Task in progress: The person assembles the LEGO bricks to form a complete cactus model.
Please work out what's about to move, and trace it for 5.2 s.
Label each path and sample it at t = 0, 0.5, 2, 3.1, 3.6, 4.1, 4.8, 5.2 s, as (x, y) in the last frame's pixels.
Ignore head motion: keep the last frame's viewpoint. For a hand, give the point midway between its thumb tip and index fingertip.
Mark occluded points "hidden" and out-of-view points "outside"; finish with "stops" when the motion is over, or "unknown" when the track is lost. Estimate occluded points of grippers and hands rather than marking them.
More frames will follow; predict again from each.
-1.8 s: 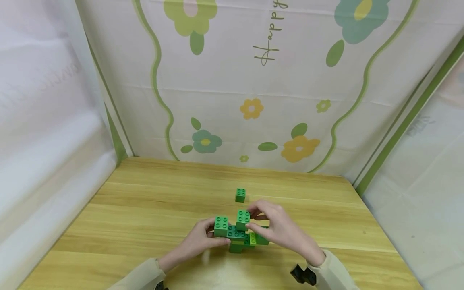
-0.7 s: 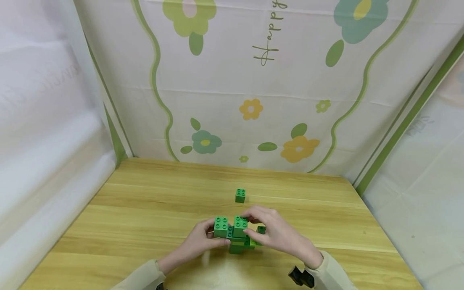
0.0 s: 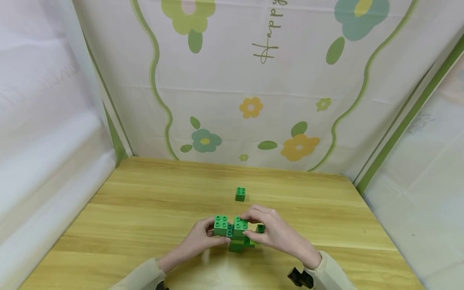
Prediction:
green square LEGO brick: (240, 194) (240, 194) (240, 194) (240, 194) (242, 197) (244, 196) (245, 199) (247, 201)
right hand: (241, 230) (241, 230) (247, 196) (242, 194) (244, 197) (247, 196) (248, 200) (250, 202)

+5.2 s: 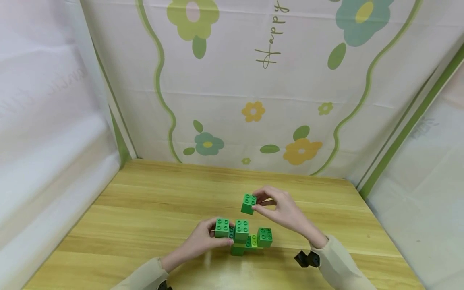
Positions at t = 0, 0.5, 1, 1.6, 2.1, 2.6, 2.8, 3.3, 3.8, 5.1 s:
green square LEGO brick: (249, 204) (247, 213) (245, 218) stops
right hand: (252, 204) (250, 213) (248, 218) (245, 220) (245, 224) (245, 226) (245, 226) (244, 226) (244, 229) (265, 237)

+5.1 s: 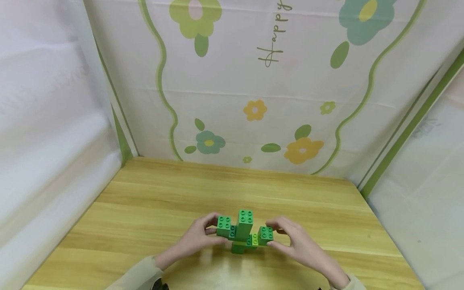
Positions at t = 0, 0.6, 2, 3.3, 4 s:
green LEGO cactus model: (240, 241) (241, 241) (241, 225) stops
green square LEGO brick: (243, 232) (243, 232) (243, 207) stops
green square LEGO brick: (245, 220) (246, 220) (244, 192) (241, 197) (240, 198)
left hand: (227, 234) (225, 235) (226, 215) stops
right hand: (266, 236) (267, 236) (265, 216) (259, 224) (258, 224)

